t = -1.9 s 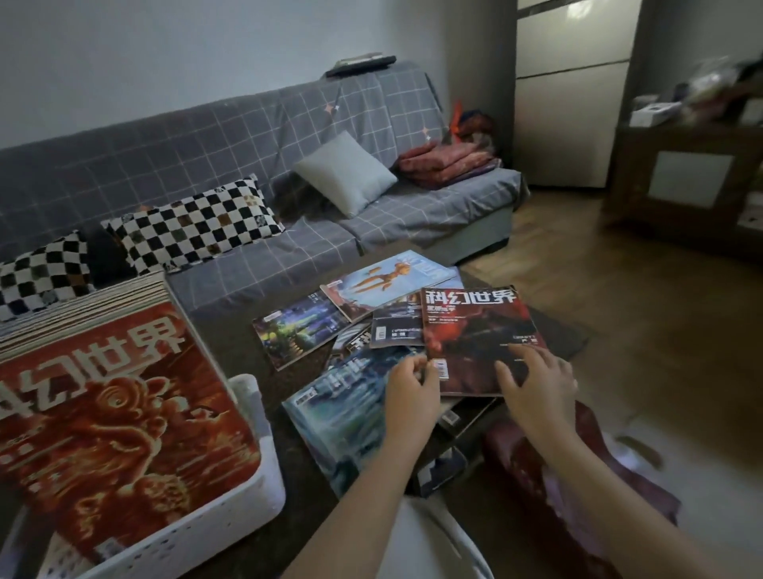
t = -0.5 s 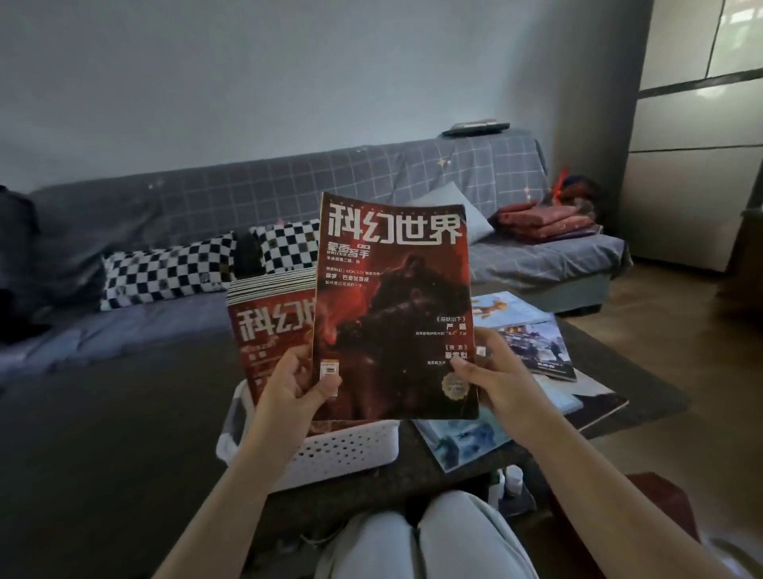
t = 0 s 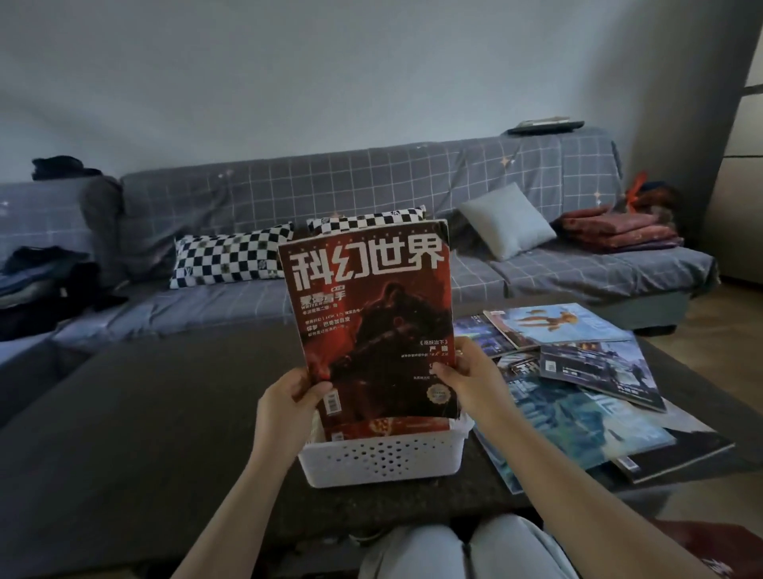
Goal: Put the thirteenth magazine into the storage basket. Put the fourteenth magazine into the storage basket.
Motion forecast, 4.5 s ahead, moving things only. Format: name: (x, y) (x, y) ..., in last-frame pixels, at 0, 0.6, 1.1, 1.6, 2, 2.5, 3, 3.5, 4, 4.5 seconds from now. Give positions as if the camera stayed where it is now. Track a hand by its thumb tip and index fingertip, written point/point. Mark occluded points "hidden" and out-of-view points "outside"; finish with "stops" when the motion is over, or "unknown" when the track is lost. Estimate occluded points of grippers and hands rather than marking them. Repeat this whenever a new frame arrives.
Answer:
dark red magazine with armored figure: (376, 325) (375, 360) (376, 363) (377, 365) (373, 358) stops
teal magazine with mountain landscape: (564, 418) (564, 418) (564, 418) (564, 418) (564, 418) (564, 418) (551, 419) (562, 427) (578, 453) (642, 508)
left hand: (327, 381)/(328, 379) (330, 394)/(331, 395) (317, 383)/(312, 378) (318, 382)/(305, 372) (377, 392)/(372, 381) (520, 406)/(515, 387) (523, 423)/(492, 401) (525, 385)/(500, 371) (541, 410)/(511, 399) (565, 444)/(544, 444)
right hand: (431, 361)/(434, 346) (426, 376)/(427, 358) (429, 369)/(445, 352) (431, 373)/(438, 348) (477, 395)/(483, 370) (570, 420)/(580, 407) (568, 419)/(595, 405) (572, 433)/(604, 416) (622, 456)/(655, 443) (702, 490)/(710, 477)

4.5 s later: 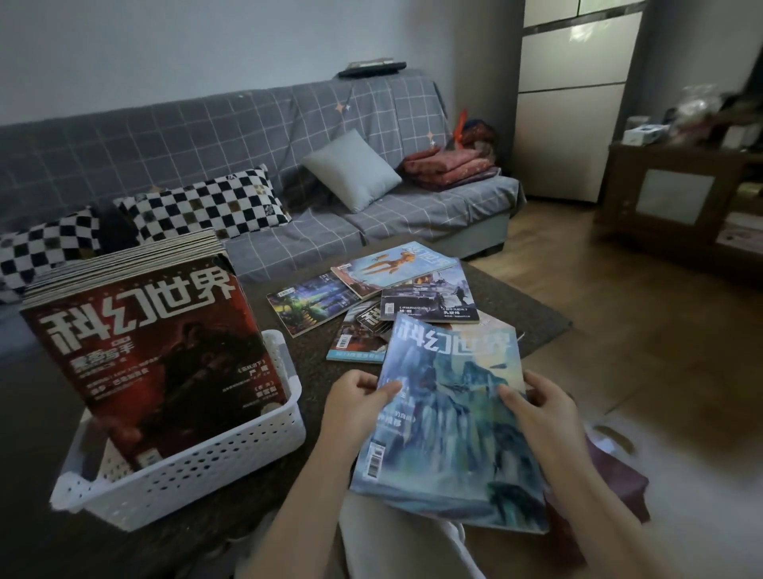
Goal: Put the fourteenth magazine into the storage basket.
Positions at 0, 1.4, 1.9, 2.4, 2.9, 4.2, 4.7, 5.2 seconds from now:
teal magazine with mountain landscape: (451, 420) (182, 365) (187, 366) (186, 365) (179, 370) (199, 370) (190, 366) (185, 361)
stack of magazines: (125, 265) (125, 265) (125, 265) (133, 263) (130, 265) (156, 266) (138, 270) (138, 270)
left hand: (398, 380)/(382, 386) (111, 402)/(101, 419) (120, 408)/(86, 422) (94, 326)/(59, 298) (67, 330)/(70, 315) (98, 353)/(91, 337) (90, 397)/(49, 387) (198, 390)/(199, 387)
right hand: (499, 383)/(506, 368) (241, 341)/(253, 333) (242, 339)/(256, 331) (190, 306)/(214, 285) (184, 316)/(205, 286) (197, 342)/(219, 297) (199, 364)/(235, 299) (255, 378)/(271, 325)

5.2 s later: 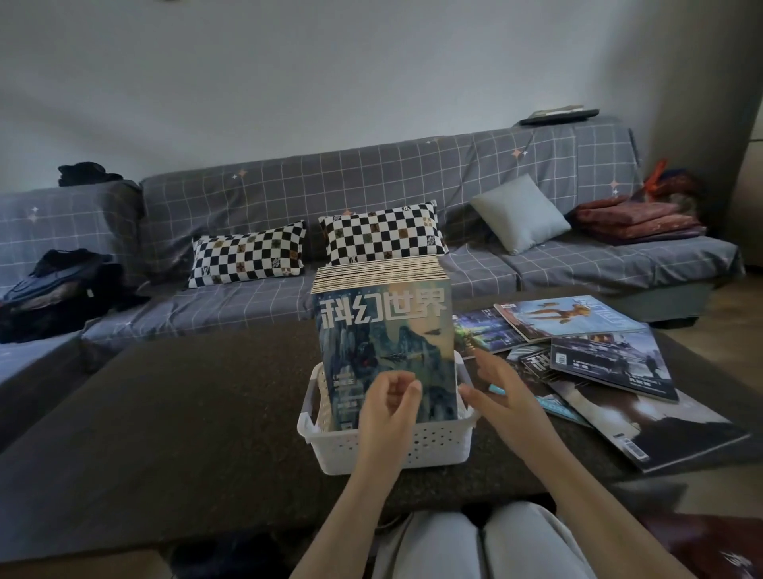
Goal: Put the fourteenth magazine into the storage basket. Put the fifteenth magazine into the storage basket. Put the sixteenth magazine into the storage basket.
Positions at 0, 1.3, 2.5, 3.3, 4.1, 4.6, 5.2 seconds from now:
lavender magazine with industrial towers: (612, 363) (623, 356) (450, 294) (394, 362) (395, 362) (394, 359) (375, 355)
left hand: (416, 380)/(418, 378) (585, 355)/(564, 360) (384, 332)/(386, 315) (338, 375)/(333, 372) (332, 385)/(326, 373) (335, 373)/(319, 366) (526, 385)/(527, 377)
right hand: (457, 385)/(472, 345) (672, 376)/(690, 377) (511, 342)/(517, 318) (441, 357)/(439, 344) (447, 353)/(460, 333) (450, 358)/(463, 336) (611, 404)/(607, 385)

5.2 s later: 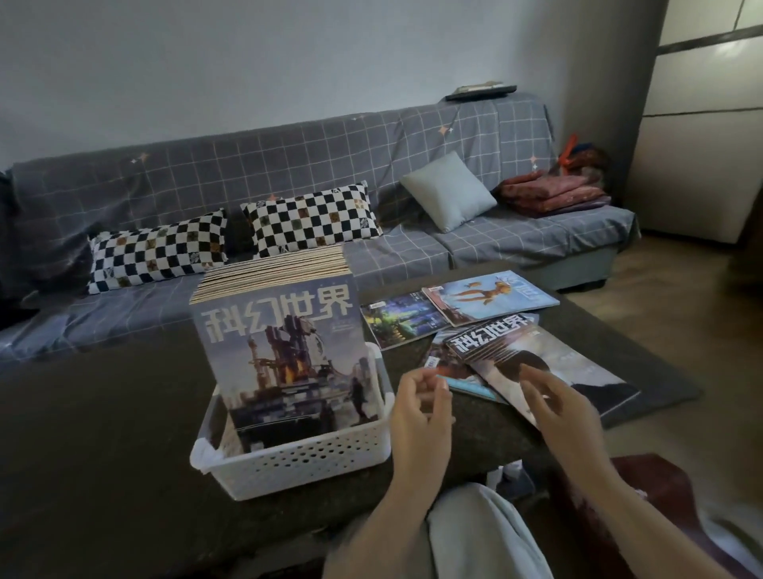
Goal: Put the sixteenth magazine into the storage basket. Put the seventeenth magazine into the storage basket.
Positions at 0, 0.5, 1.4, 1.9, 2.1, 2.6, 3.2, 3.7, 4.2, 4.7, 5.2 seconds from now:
brown magazine with dark sphere: (539, 368) (533, 369) (532, 379) (415, 315) (350, 310) (296, 339) (304, 368) (304, 367) (304, 367) (292, 366) (292, 366)
left hand: (441, 378)/(440, 370) (514, 386)/(499, 375) (484, 402)/(474, 386) (351, 360)/(341, 339) (288, 369)/(281, 348) (244, 383)/(241, 374) (243, 394)/(236, 387) (234, 392)/(226, 382) (231, 389)/(222, 382) (356, 380)/(356, 377) (476, 361)/(470, 350)
right hand: (523, 385)/(519, 366) (575, 383)/(592, 368) (586, 419)/(590, 413) (480, 353)/(481, 335) (409, 345)/(412, 328) (356, 354)/(354, 336) (356, 365)/(366, 347) (364, 361)/(373, 337) (364, 366)/(377, 341) (425, 369)/(434, 344) (518, 378)/(530, 362)

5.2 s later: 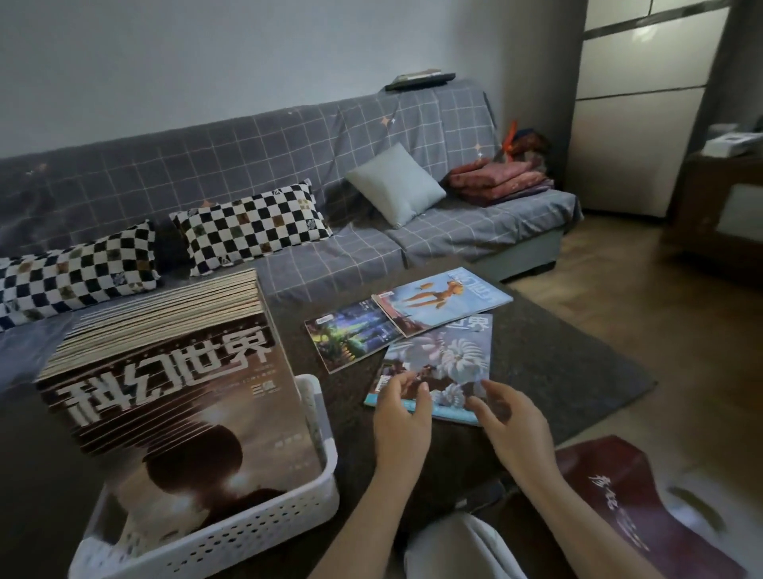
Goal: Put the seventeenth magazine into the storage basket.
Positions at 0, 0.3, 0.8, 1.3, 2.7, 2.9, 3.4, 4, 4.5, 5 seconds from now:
magazine with white spiral shells: (439, 368) (444, 363) (464, 389) (493, 441) (219, 372) (231, 384) (226, 402) (244, 410) (251, 405) (241, 407)
left hand: (424, 382)/(418, 370) (412, 371)/(392, 359) (423, 391)/(414, 403) (439, 440)/(423, 445) (132, 462)/(121, 450) (147, 472)/(133, 466) (134, 473)/(123, 467) (129, 478)/(119, 474) (134, 480)/(122, 464) (135, 497)/(108, 484)
right hand: (469, 396)/(482, 376) (471, 389)/(488, 372) (507, 410)/(520, 397) (551, 476)/(557, 464) (278, 397)/(280, 377) (285, 412)/(291, 391) (284, 411)/(287, 398) (294, 418)/(308, 395) (299, 412)/(311, 378) (298, 422)/(315, 383)

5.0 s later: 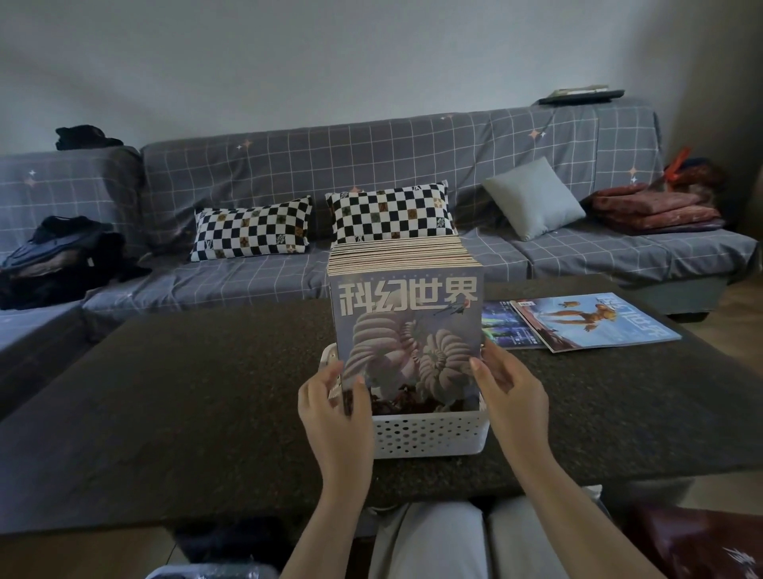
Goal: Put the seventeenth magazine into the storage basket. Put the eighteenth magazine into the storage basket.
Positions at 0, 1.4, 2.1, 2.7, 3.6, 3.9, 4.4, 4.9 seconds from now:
magazine with white spiral shells: (408, 346) hidden (380, 332) (380, 332) (380, 332) hidden hidden hidden
light blue magazine with orange robot: (593, 320) (594, 318) (623, 355) (622, 353) (406, 292) (409, 339) (408, 348) (408, 347)
left hand: (356, 377)/(342, 362) (571, 304)/(550, 292) (592, 339)/(570, 332) (583, 341)/(560, 339) (348, 322)/(344, 310) (348, 358)/(341, 349) (350, 368)/(342, 364) (359, 341)/(335, 317)
right hand: (473, 363)/(487, 338) (619, 330)/(642, 329) (648, 367)/(681, 357) (683, 378)/(671, 373) (469, 314)/(470, 307) (464, 352)/(468, 344) (465, 366)/(471, 356) (441, 340)/(460, 310)

